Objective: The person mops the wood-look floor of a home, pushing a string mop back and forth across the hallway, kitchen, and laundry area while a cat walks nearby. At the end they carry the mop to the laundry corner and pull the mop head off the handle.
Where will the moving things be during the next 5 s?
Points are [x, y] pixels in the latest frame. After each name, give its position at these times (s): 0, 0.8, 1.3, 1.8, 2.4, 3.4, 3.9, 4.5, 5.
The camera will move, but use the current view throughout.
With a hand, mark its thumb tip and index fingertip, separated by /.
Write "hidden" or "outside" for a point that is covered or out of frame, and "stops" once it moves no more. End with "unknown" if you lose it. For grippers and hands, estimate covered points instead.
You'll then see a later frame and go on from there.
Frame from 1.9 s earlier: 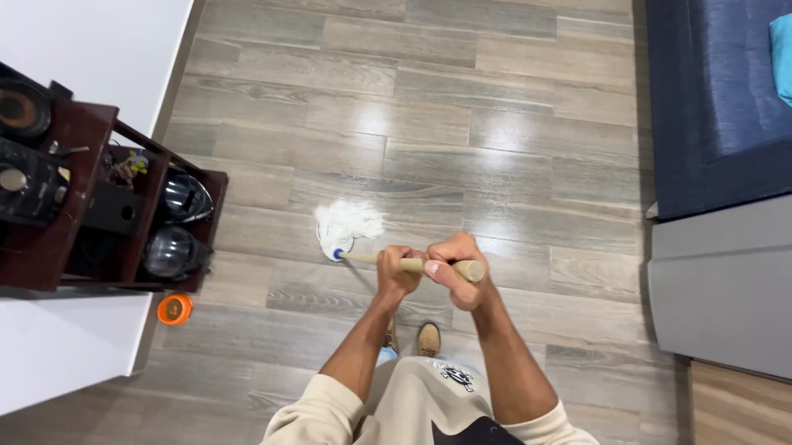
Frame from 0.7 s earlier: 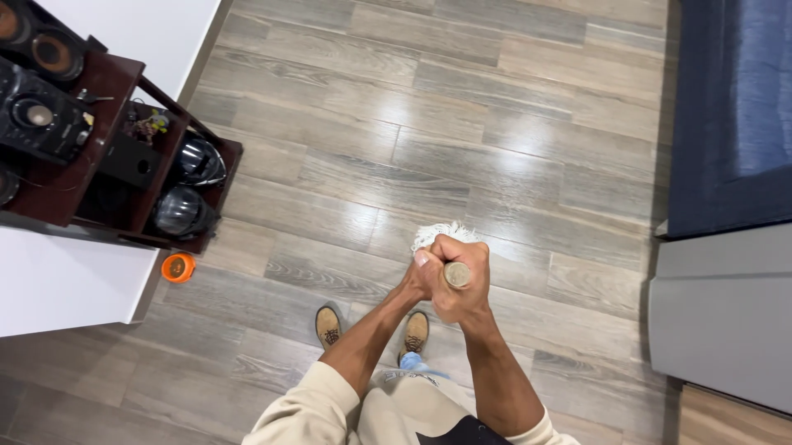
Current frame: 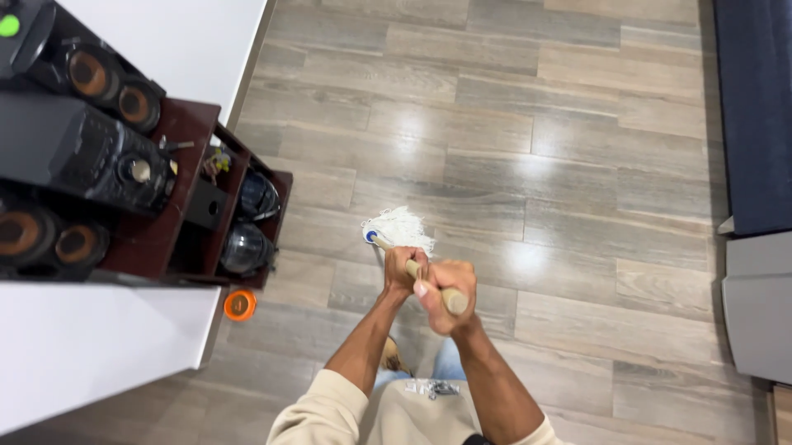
white string mop with wooden handle: [386, 245] [359, 76] outside outside outside outside outside outside outside
left hand: [424, 248]/[419, 263] [386, 111]/[382, 125] [380, 3]/[378, 16] outside outside outside outside outside outside
right hand: [422, 281]/[439, 295] [351, 88]/[367, 101] outside outside outside outside outside outside outside

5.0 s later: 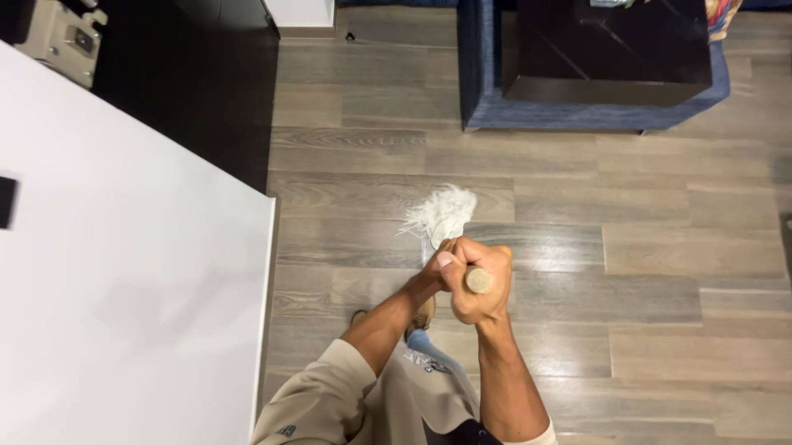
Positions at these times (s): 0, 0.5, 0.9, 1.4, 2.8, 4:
white string mop with wooden handle: [445, 232] [322, 260] [277, 307] [414, 338] [278, 427] outside
left hand: [482, 267]/[465, 266] [377, 269]/[368, 285] [339, 293]/[332, 311] [465, 330]/[446, 347] [343, 389]/[335, 406] outside
right hand: [447, 253]/[463, 281] [344, 310]/[367, 325] [328, 350]/[358, 347] [462, 436]/outside outside outside

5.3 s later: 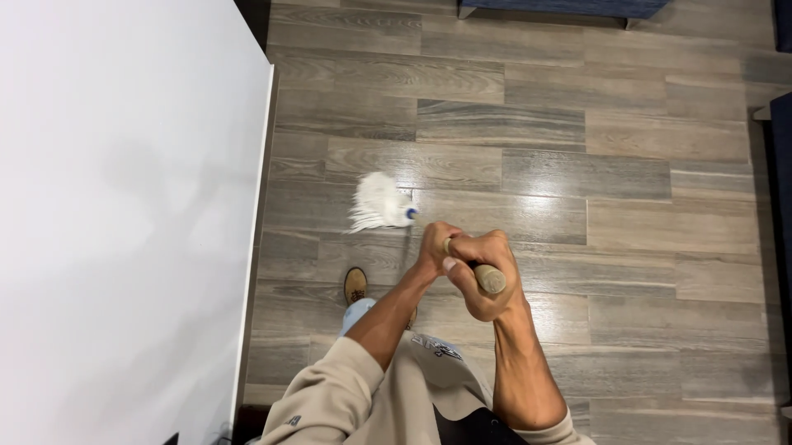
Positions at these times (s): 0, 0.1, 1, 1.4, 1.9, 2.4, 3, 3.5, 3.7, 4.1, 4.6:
white string mop with wooden handle: [418, 221] [434, 225] [292, 277] [284, 333] [432, 355] [420, 379] [272, 422] outside outside outside outside
left hand: [472, 243]/[452, 252] [483, 253]/[464, 260] [355, 275]/[345, 290] [349, 310]/[338, 326] [478, 350]/[458, 358] [465, 383]/[448, 380] [333, 383]/[329, 397] [373, 429]/[365, 444] outside outside outside
right hand: [454, 264]/[478, 281] [450, 265]/[472, 286] [334, 320]/[351, 334] [339, 373]/[360, 379] outside outside outside outside outside outside outside

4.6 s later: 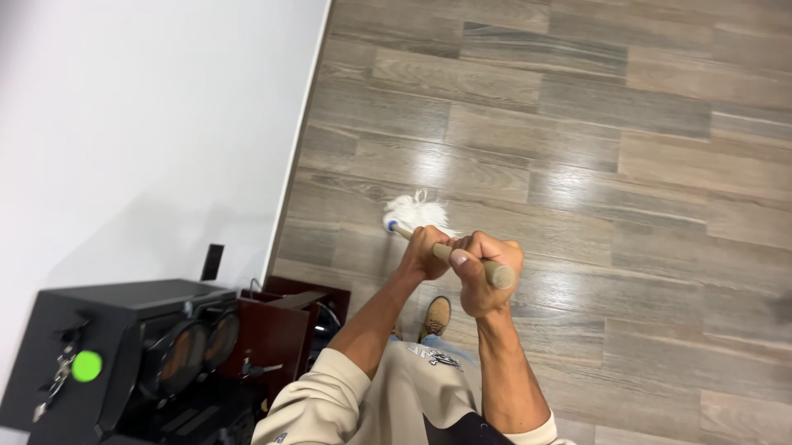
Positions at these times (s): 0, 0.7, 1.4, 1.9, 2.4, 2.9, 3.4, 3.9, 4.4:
white string mop with wooden handle: [407, 234] [316, 288] [489, 318] [440, 400] outside outside outside outside outside
left hand: [459, 242]/[443, 257] [370, 263]/[368, 280] [537, 306]/[518, 312] [482, 354]/[470, 367] [442, 431]/[433, 444] outside outside [537, 378]/[526, 386] [554, 391]/[540, 395]
right hand: [461, 250]/[476, 276] [383, 287]/[408, 292] [567, 366]/[594, 382] outside outside outside outside outside outside

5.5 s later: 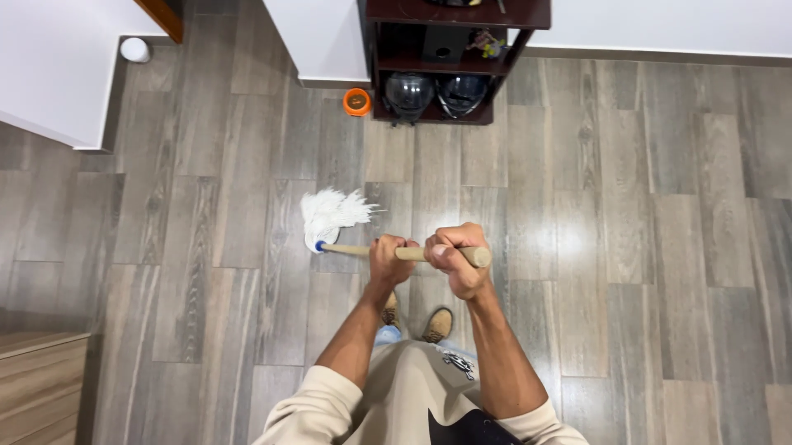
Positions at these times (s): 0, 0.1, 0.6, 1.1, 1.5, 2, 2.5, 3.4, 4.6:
white string mop with wooden handle: [359, 250] [384, 258] [518, 261] [471, 295] [353, 323] [333, 380] [468, 425] outside outside
left hand: [412, 240]/[402, 254] [438, 246]/[425, 263] [551, 294]/[532, 285] [508, 312]/[495, 307] [411, 317]/[405, 319] [401, 340]/[397, 346] [520, 409]/[502, 401] outside outside
right hand: [439, 249]/[461, 264] [470, 262]/[492, 276] [575, 311]/[587, 331] [529, 328]/[540, 353] [439, 346]/[447, 368] [407, 409]/[426, 429] outside outside outside

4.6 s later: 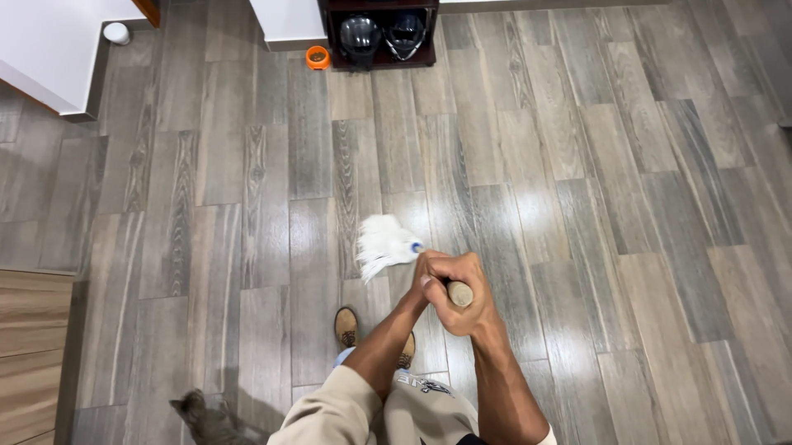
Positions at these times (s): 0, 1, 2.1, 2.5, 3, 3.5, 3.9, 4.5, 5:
white string mop with wooden handle: [418, 248] [297, 332] [396, 422] [421, 425] outside outside outside [115, 299] [103, 168]
left hand: [460, 271]/[451, 272] [362, 317]/[361, 317] [445, 410]/[432, 406] [440, 413]/[447, 411] outside outside [224, 409]/[225, 427] [189, 282]/[194, 306] [173, 174]/[179, 198]
right hand: [429, 283]/[444, 293] [318, 330]/[342, 348] outside outside outside outside outside [58, 366]/[94, 369] [40, 192]/[68, 199]

